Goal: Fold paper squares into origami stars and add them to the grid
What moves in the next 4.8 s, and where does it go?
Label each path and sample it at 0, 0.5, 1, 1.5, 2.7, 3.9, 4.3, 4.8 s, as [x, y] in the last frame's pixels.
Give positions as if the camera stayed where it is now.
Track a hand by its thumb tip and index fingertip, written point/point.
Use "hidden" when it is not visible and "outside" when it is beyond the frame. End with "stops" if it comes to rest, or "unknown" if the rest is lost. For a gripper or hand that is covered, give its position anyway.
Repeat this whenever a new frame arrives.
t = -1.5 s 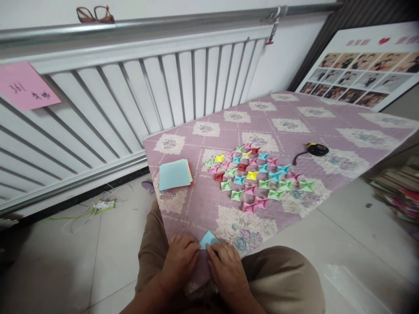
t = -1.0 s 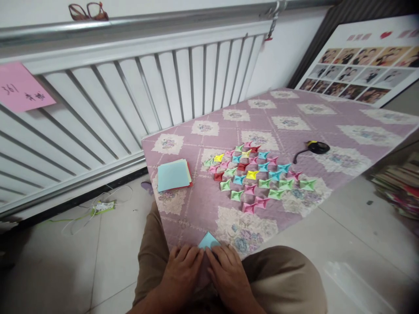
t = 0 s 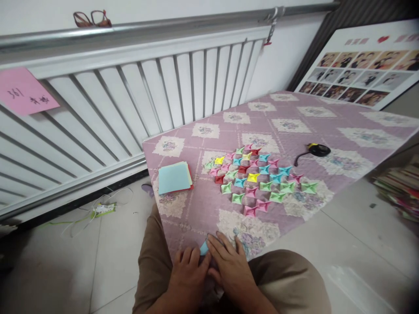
light blue folded origami paper: [205, 247] [207, 245] [206, 249] [206, 245] [208, 256] [218, 271] [218, 281] [212, 271]
left hand: [208, 269]/[210, 252] [206, 270]/[208, 252] [193, 269]/[198, 256] [200, 250]/[205, 247] [208, 246]/[214, 236] [216, 266]/[217, 256] [216, 282]/[211, 277] [206, 274]/[212, 272]
right hand: [209, 263]/[205, 242] [213, 257]/[207, 246] [212, 253]/[206, 245] [212, 247]/[209, 247] [215, 246]/[209, 249] [217, 259]/[214, 267] [223, 279]/[211, 281] [214, 281]/[212, 291]

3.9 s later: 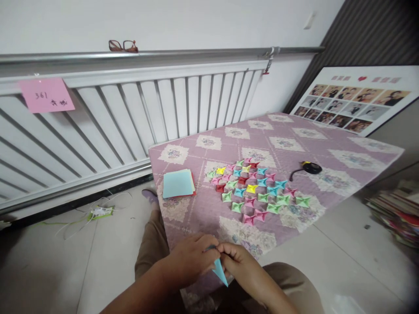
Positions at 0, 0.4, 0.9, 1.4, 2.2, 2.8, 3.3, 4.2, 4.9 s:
light blue folded origami paper: [219, 270] [219, 278] [214, 268] [214, 263] [218, 245] [220, 255] [221, 258] [210, 256] [209, 255]
left hand: [218, 266]/[218, 257] [217, 279]/[213, 275] [208, 272]/[214, 270] [214, 272]/[214, 274] [218, 256]/[218, 255] [217, 268]/[218, 269] [215, 268]/[214, 272] [210, 269]/[213, 281] [205, 268]/[213, 258]
right hand: [219, 258]/[216, 265] [224, 275]/[213, 277] [216, 277]/[214, 286] [216, 277]/[211, 279] [218, 251]/[218, 258] [224, 246]/[229, 256] [225, 244]/[227, 257] [212, 241]/[214, 250] [211, 243]/[210, 249]

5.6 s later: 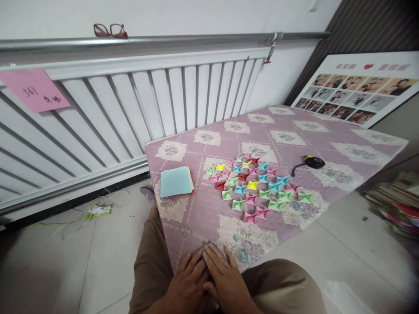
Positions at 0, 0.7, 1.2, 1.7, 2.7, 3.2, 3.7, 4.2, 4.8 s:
left hand: [210, 287]/[216, 265] [212, 298]/[212, 267] [208, 301]/[213, 270] [204, 250]/[208, 248] [203, 254]/[204, 253] [204, 254]/[202, 257] [202, 260]/[201, 261] [202, 262]/[202, 260] [201, 270]/[208, 259]
right hand: [207, 280]/[201, 252] [217, 286]/[213, 260] [215, 257]/[213, 246] [215, 258]/[213, 246] [214, 255]/[216, 258] [213, 256]/[215, 260] [214, 262]/[213, 265] [213, 264]/[211, 263] [219, 274]/[212, 263]

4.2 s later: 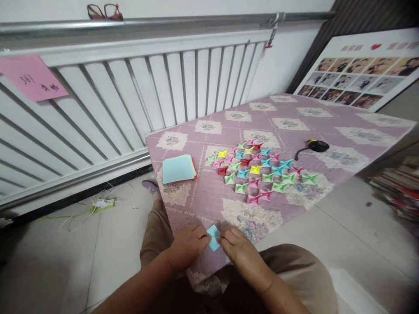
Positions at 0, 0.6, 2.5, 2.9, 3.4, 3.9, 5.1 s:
right hand: [218, 242]/[216, 242] [224, 252]/[217, 242] [215, 242]/[218, 243] [218, 238]/[222, 233] [221, 239]/[221, 236] [221, 241]/[220, 243] [221, 245]/[221, 246]

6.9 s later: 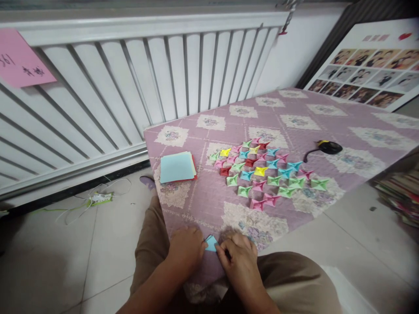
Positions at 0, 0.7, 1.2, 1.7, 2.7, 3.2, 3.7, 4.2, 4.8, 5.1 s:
left hand: [204, 242]/[200, 241] [203, 242]/[201, 240] [209, 247]/[211, 244] [209, 246]/[210, 243] [205, 245]/[212, 244] [203, 246]/[212, 247] [202, 246]/[212, 243] [196, 246]/[206, 247] [197, 252]/[206, 237] [205, 251]/[210, 236]
right hand: [219, 244]/[222, 252] [219, 245]/[223, 252] [223, 248]/[224, 252] [220, 264]/[218, 250] [211, 274]/[205, 255] [206, 280]/[203, 255] [225, 269]/[218, 250] [213, 248]/[211, 245] [217, 243]/[211, 244] [219, 243]/[215, 250]

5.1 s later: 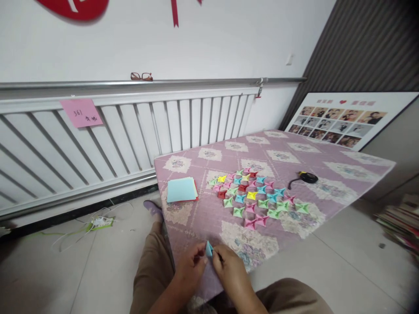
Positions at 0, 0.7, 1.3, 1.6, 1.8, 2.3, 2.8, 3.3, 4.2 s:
light blue folded origami paper: [209, 249] [211, 267] [214, 274] [213, 276] [214, 276] [213, 271] [215, 273] [215, 273] [210, 265]
left hand: [204, 260]/[209, 247] [209, 263]/[206, 263] [213, 275]/[212, 263] [214, 284]/[213, 279] [215, 276]/[209, 281] [220, 275]/[215, 281] [220, 282]/[217, 288] [216, 283]/[216, 287] [207, 266]/[206, 270]
right hand: [216, 252]/[213, 260] [215, 267]/[212, 271] [217, 285]/[212, 290] [215, 284]/[215, 291] [216, 273]/[219, 286] [219, 269]/[223, 278] [220, 262]/[220, 275] [218, 262]/[219, 276] [213, 260]/[214, 268]

